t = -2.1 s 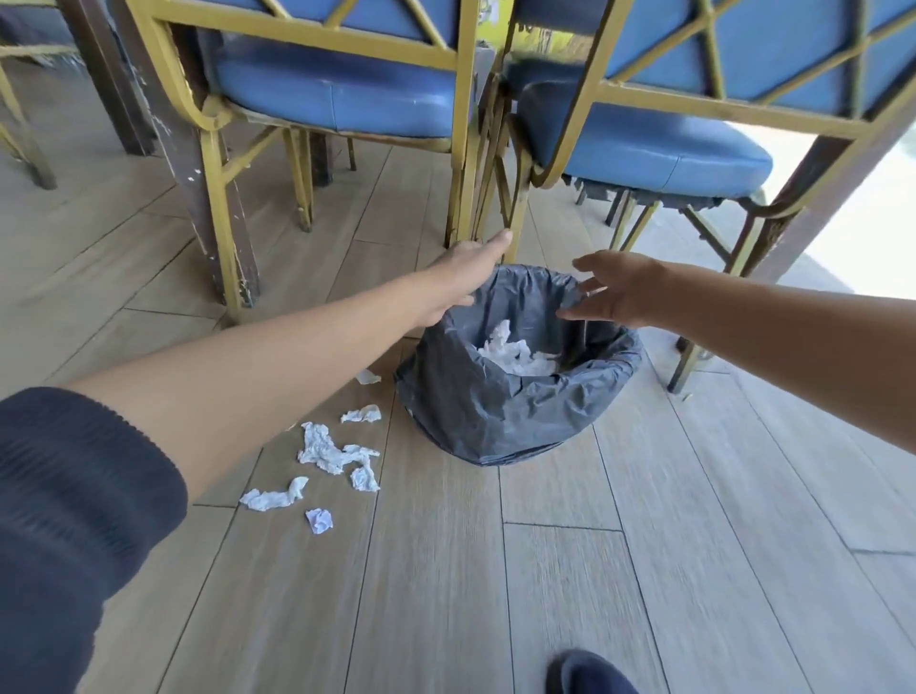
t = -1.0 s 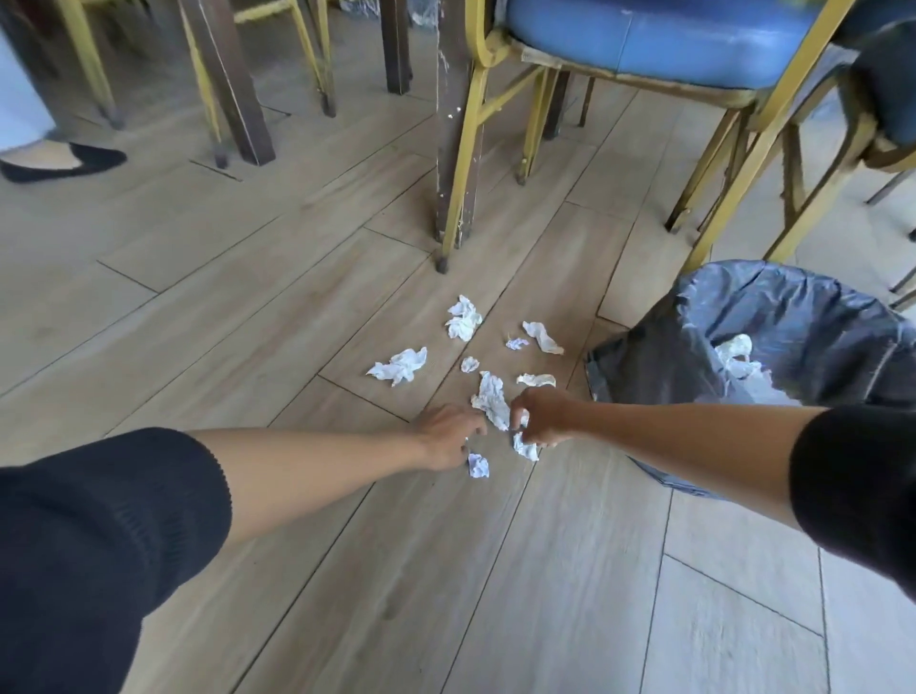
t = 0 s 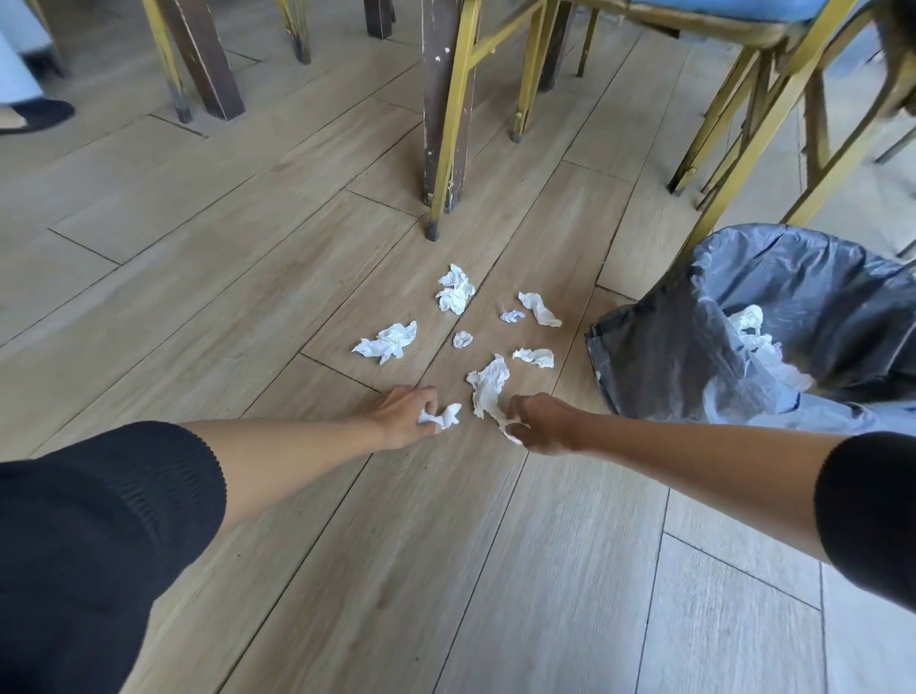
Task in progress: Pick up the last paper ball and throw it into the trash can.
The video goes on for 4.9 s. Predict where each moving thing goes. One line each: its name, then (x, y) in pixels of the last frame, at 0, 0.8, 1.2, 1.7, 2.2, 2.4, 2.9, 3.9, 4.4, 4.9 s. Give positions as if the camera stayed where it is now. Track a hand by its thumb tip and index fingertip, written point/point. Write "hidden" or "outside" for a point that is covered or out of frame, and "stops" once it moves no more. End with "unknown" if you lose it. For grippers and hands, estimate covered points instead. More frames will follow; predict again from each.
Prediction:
twisted white paper strip: (441, 416) hidden hidden (483, 410) (413, 382) hidden hidden hidden hidden hidden
short white paper scrap: (534, 356) (534, 356) (534, 356) (534, 356) (528, 355) (528, 369) (527, 400) (606, 311) (816, 273) (898, 326)
wide crumpled white tissue: (385, 342) (385, 342) (385, 342) (385, 342) (385, 342) (390, 338) (391, 348) (559, 235) (762, 191) (790, 351)
left hand: (437, 427)/(428, 414) (440, 377)/(438, 379) (463, 378)/(454, 370) (482, 413)/(468, 411) (425, 381)/(409, 383) (397, 367)/(384, 356) (391, 370)/(380, 364) (576, 248)/(563, 241) (806, 188)/(726, 193) (898, 218)/(814, 233)
right hand: (510, 424)/(516, 422) (477, 400)/(500, 399) (502, 394)/(515, 401) (563, 398)/(545, 392) (540, 369)/(542, 349) (529, 376)/(539, 364) (514, 398)/(530, 408) (578, 303)/(559, 302) (789, 256)/(794, 267) (915, 320)/outside

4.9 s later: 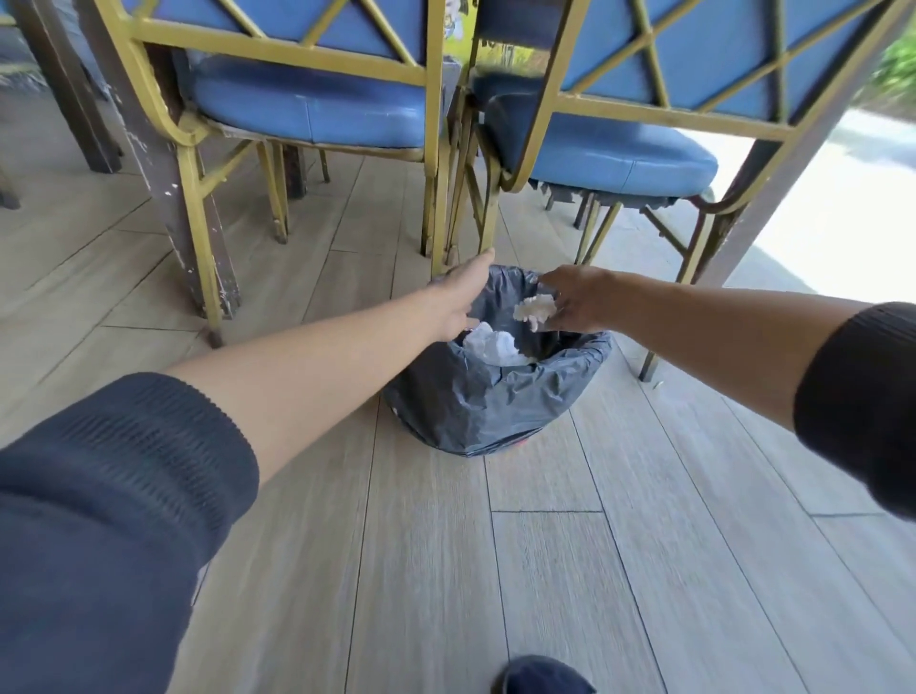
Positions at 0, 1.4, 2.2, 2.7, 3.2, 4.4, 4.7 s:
curved white paper strip: hidden (330, 371) (348, 378) (369, 387) hidden hidden hidden
crumpled white paper ball: (254, 390) (254, 390) (254, 390) (254, 390) (261, 387) (219, 418) (215, 431)
left hand: (498, 251)/(476, 267) (258, 420)/(258, 419) (283, 437)/(285, 426) (262, 406)/(264, 415) (249, 388)/(238, 390) (217, 417)/(202, 414) (222, 425)/(203, 428)
right hand: (533, 304)/(541, 297) (323, 368)/(323, 380) (349, 377)/(341, 365) (354, 391)/(357, 388) (315, 377)/(341, 370) (259, 377)/(265, 367) (266, 390)/(266, 378)

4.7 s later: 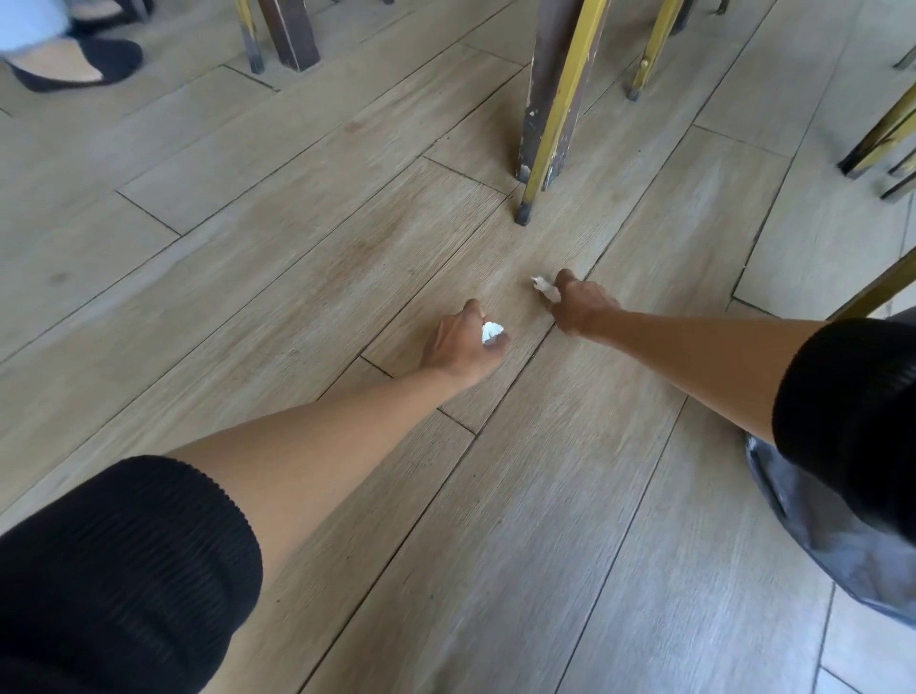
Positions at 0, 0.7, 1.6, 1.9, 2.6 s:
crumpled white paper ball: (492, 332) (488, 343) (906, 345) outside outside
small crumpled white tissue: (545, 288) (619, 356) outside outside hidden
left hand: (506, 334)/(485, 326) (496, 348)/(479, 340) outside outside outside
right hand: (558, 304)/(561, 287) (606, 341)/(624, 347) outside outside outside

